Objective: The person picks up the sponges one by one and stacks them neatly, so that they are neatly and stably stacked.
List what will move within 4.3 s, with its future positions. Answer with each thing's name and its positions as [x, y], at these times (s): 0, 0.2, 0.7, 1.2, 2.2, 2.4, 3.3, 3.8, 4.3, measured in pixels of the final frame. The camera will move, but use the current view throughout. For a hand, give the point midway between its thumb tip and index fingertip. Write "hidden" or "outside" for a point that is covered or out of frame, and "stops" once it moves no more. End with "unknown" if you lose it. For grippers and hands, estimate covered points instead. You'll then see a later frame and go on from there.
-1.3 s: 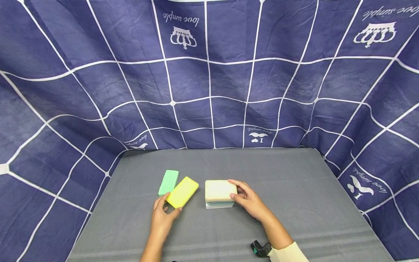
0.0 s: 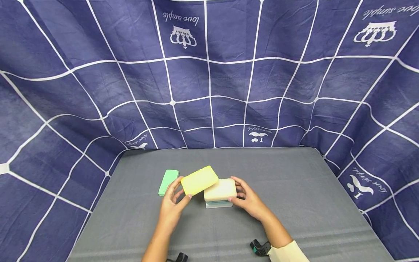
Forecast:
yellow sponge: [200, 180] [205, 180] [217, 185] [220, 186] stops
left hand: [183, 188] [188, 188] [201, 188] [204, 188] [205, 187] [205, 188] [204, 189] [185, 182] [165, 181]

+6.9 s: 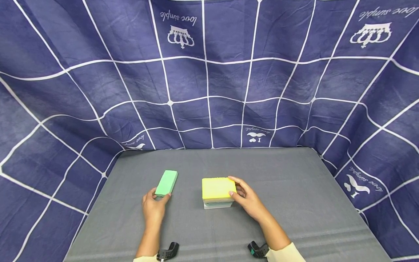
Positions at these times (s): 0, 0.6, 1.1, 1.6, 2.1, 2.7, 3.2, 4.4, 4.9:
green sponge: [166, 183] [170, 180] [180, 177] [188, 174] [203, 179] [214, 185] [218, 184] stops
left hand: [158, 194] [157, 190] [164, 186] [171, 184] [186, 185] [198, 188] [201, 188] stops

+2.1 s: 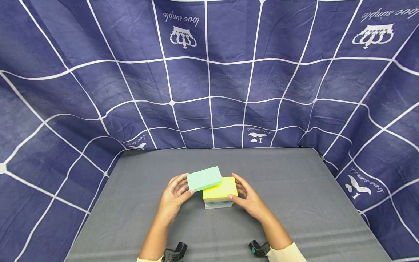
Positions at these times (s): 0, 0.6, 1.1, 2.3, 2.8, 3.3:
green sponge: [204, 179] [215, 185] [219, 184] stops
left hand: [188, 185] [199, 188] [202, 187] stops

